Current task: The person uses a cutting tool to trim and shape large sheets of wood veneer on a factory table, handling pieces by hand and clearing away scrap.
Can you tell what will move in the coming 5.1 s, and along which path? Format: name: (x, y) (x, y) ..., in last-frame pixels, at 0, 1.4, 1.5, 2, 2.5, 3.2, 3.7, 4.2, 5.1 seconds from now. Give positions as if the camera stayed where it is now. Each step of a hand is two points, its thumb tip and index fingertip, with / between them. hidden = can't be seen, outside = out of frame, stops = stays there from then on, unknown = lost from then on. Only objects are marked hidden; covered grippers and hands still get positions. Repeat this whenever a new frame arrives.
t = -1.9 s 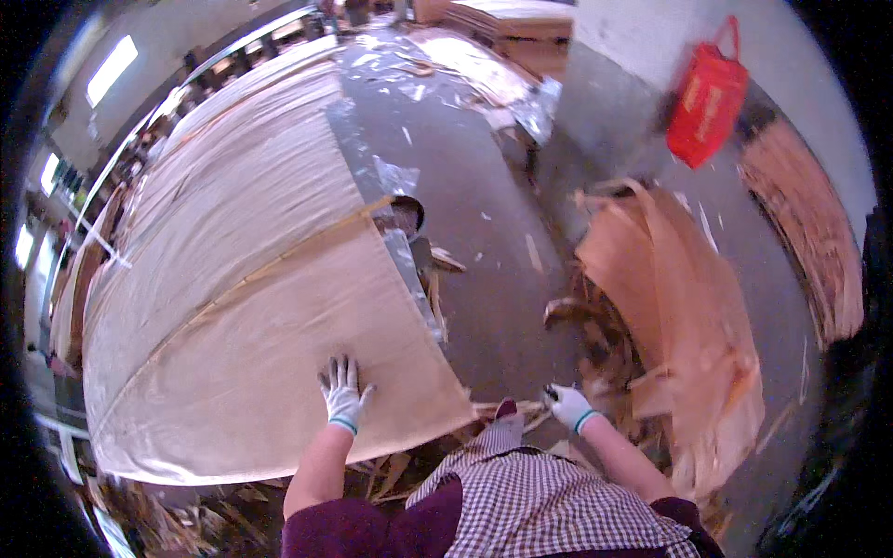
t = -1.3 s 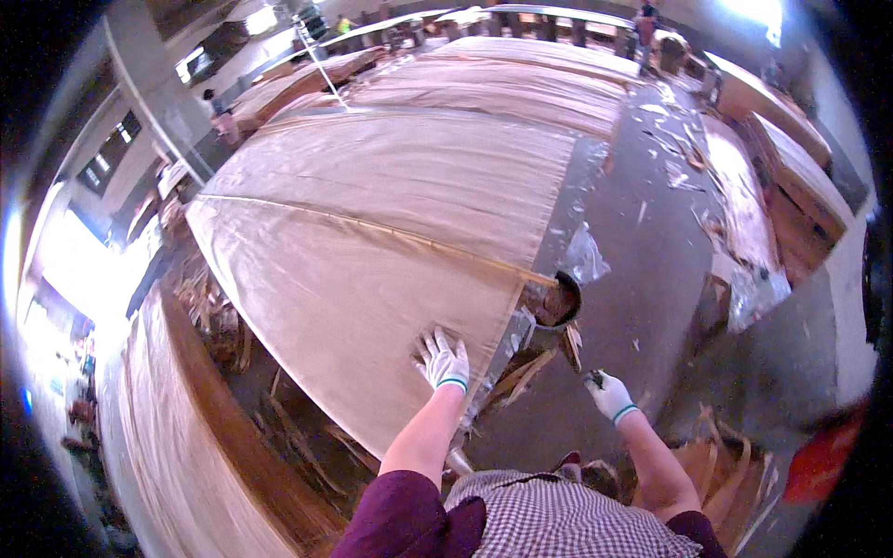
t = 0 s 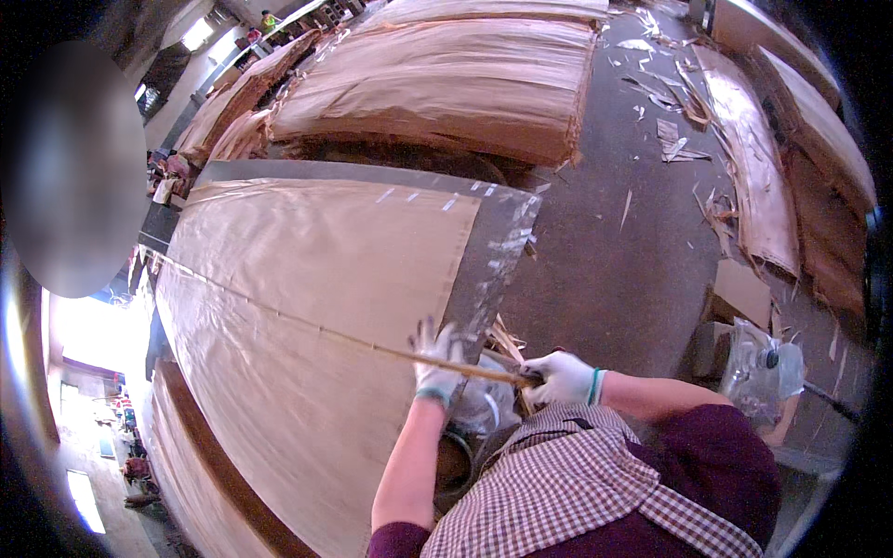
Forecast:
long bamboo pole: (321, 329) (470, 386) (468, 390) (395, 428) (407, 555) outside outside outside outside
small dark cutting knife: (530, 374) (520, 429) (539, 441) (380, 493) outside hidden hidden outside outside
taped wood veneer sheets: (307, 314) (247, 387) (250, 393) (243, 471) outside outside outside outside outside
left hand: (458, 347)/(452, 328) (410, 403)/(402, 387) (385, 436)/(375, 422) (339, 502)/(341, 486) outside outside outside outside outside
right hand: (528, 393)/(520, 378) (521, 448)/(525, 431) (539, 462)/(539, 437) (387, 507)/(387, 507) outside (340, 530)/(344, 545) (317, 552)/outside outside outside

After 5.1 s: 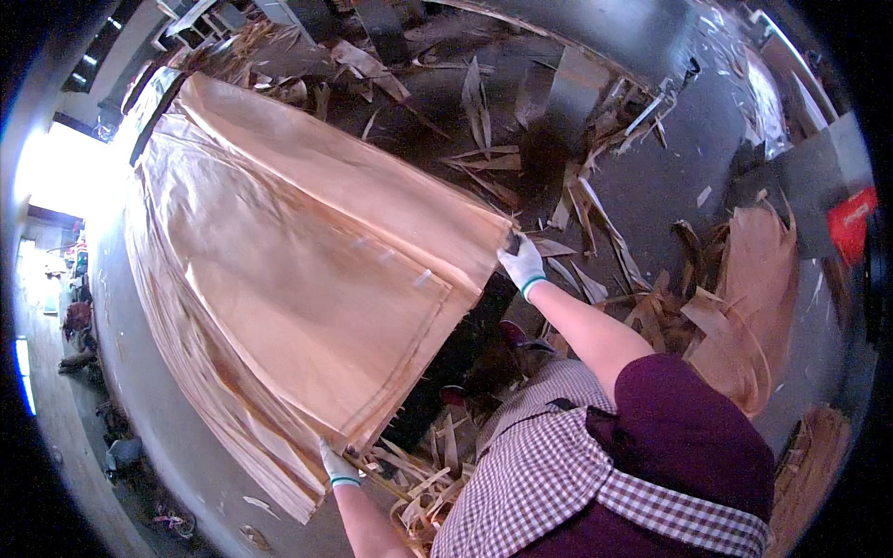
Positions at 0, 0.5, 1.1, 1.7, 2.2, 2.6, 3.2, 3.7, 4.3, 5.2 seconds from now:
long bamboo pole: (366, 472) (386, 468) (391, 484) (390, 470) (395, 465) (378, 451) (372, 485) (386, 462) (332, 449) (256, 420)
small dark cutting knife: (512, 243) (503, 215) (541, 229) (494, 224) (495, 219) (505, 208) (501, 214) (505, 225) (327, 437) (317, 460)
taped wood veneer sheets: (307, 258) (301, 256) (287, 265) (279, 255) (287, 250) (310, 235) (334, 290) (335, 279) (296, 277) (258, 285)
left hand: (320, 436)/(336, 433) (330, 432)/(327, 430) (343, 468)/(344, 465) (326, 429)/(325, 428) (329, 417)/(328, 417) (318, 438)/(317, 440) (341, 458)/(336, 458) (345, 448)/(338, 445) (290, 432)/(277, 423) (402, 521)/(399, 514)
right hand: (500, 249)/(508, 237) (500, 216)/(505, 215) (527, 229)/(527, 228) (483, 225)/(485, 226) (487, 221)/(491, 221) (471, 219)/(481, 219) (495, 223)/(505, 217) (488, 231)/(498, 226) (329, 443)/(322, 437) (316, 471)/(318, 464)

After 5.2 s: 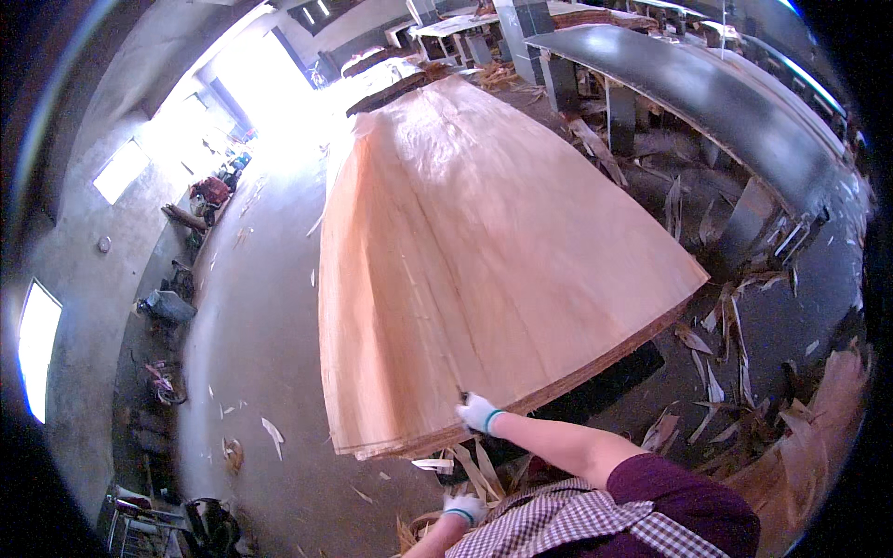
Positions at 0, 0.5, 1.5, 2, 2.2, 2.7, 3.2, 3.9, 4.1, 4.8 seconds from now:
long bamboo pole: (435, 328) (515, 258) (553, 128) (649, 161) (670, 181) (773, 155) (804, 149) (806, 132) (808, 139) (806, 160)
small dark cutting knife: (463, 398) (660, 401) (644, 213) (750, 303) (781, 338) (824, 267) (849, 255) (847, 201) (850, 197) (852, 188)
left hand: (488, 510)/(482, 505) (553, 458)/(545, 458) (564, 424)/(559, 424) (636, 386)/(627, 391) (686, 303)/(690, 312) (771, 178)/(768, 175) (814, 185)/(814, 187) (821, 165)/(821, 168) (824, 168)/(824, 170) (830, 188)/(832, 190)
right hand: (455, 407)/(459, 404) (654, 414)/(653, 396) (631, 233)/(635, 239) (743, 313)/(743, 315) (778, 344)/(772, 338) (825, 270)/(824, 266) (848, 254)/(849, 255) (847, 200)/(848, 202) (848, 195)/(849, 197) unknown

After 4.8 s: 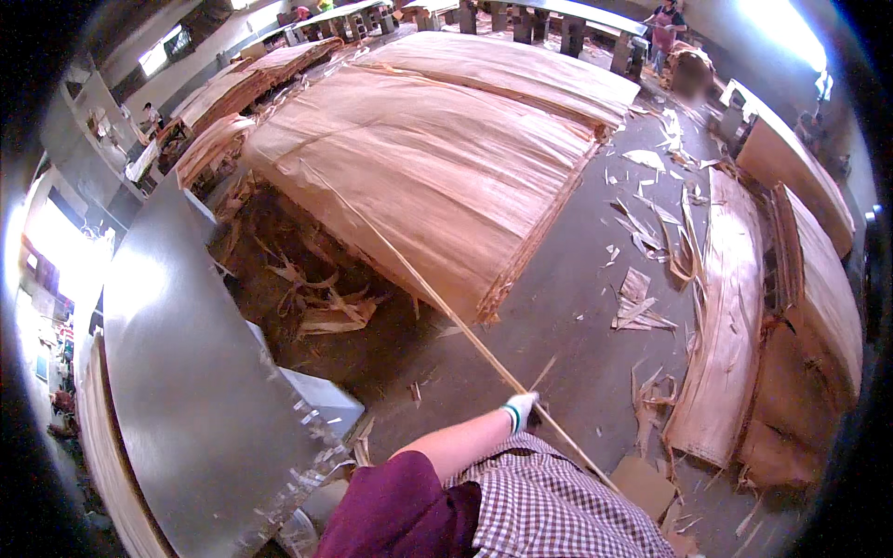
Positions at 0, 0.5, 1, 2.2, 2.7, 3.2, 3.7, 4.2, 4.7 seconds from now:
long bamboo pole: (453, 318) (475, 241) (504, 204) (478, 185) (498, 182) (494, 171) (453, 174) (430, 175) (429, 170)
small dark cutting knife: (610, 463) (681, 337) (712, 268) (551, 206) (566, 197) (571, 189) (492, 195) (480, 201) (487, 202)
torn wood veneer sheets: (426, 167) (426, 167) (426, 167) (468, 214) (475, 205) (473, 191) (470, 179) (461, 164) (465, 164)
left hand: (539, 393)/(545, 399) (536, 261)/(541, 265) (590, 208)/(597, 212) (468, 306)/(467, 313) (458, 294)/(455, 300) (445, 256)/(441, 262) (452, 236)/(448, 244) (440, 219)/(438, 230) (475, 218)/(458, 225)
right hand: outside/(687, 556) (682, 344)/(686, 342) (711, 273)/(713, 270) (548, 217)/(551, 218) (563, 205)/(565, 207) (568, 198)/(569, 200) (489, 205)/(490, 209) (474, 212)/(477, 216) (479, 205)/(483, 215)

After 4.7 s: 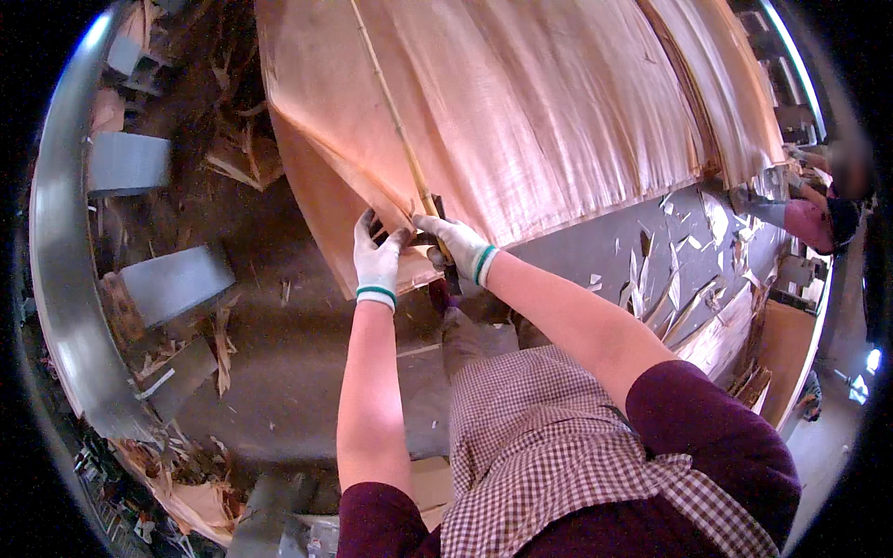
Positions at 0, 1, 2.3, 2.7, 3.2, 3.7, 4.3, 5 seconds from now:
long bamboo pole: (382, 84) (387, 82) (576, 246) (639, 237) (498, 300) (544, 296) (611, 273) (657, 240)
small dark cutting knife: (440, 216) (442, 217) (583, 255) (680, 239) (676, 186) (679, 169) (671, 91) (630, 41)
torn wood veneer sheets: (467, 105) (466, 113) (620, 23) (640, 48) (615, 38) (616, 26) (586, 18) (585, 12)
left hand: (400, 226)/(375, 210) (354, 271)/(341, 250) (636, 163)/(628, 146) (611, 75)/(559, 64) (525, 44)/(500, 64) (531, 117)/(497, 76) (559, 157)/(523, 127) (589, 155)/(548, 131)
right hand: (417, 218)/(416, 233) (415, 221)/(418, 230) (579, 274)/(566, 274) (685, 259)/(675, 295) (680, 164)/(669, 171) (673, 164)/(670, 158) (663, 88)/(659, 94) (627, 45)/(633, 46)

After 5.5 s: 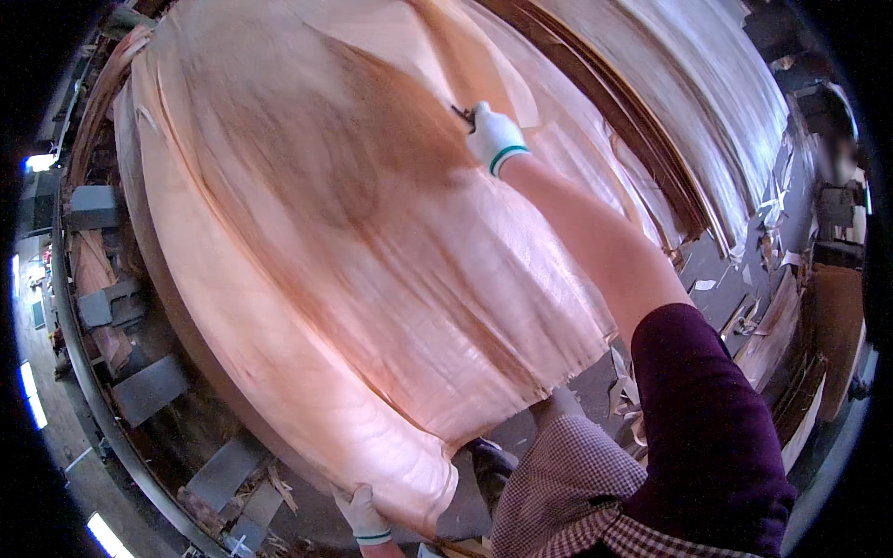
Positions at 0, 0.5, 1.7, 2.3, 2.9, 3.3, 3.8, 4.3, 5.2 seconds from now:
long bamboo pole: (453, 547) (448, 548) (440, 548) outside hidden hidden hidden hidden outside
small dark cutting knife: (463, 114) (482, 110) (408, 171) (402, 178) (123, 395) hidden outside outside (141, 541)
torn wood veneer sheets: (342, 223) (334, 214) (315, 226) (296, 248) (152, 475) outside outside outside (170, 550)
left hand: (369, 488)/(335, 461) (367, 491)/(333, 464) (367, 500)/(330, 471) (360, 503)/(328, 480) outside outside outside outside outside
right hand: (472, 129)/(479, 120) (455, 128)/(484, 105) (402, 185)/(408, 176) (411, 189)/(416, 191) (140, 428)/(150, 408) outside outside outside (148, 545)/(146, 541)

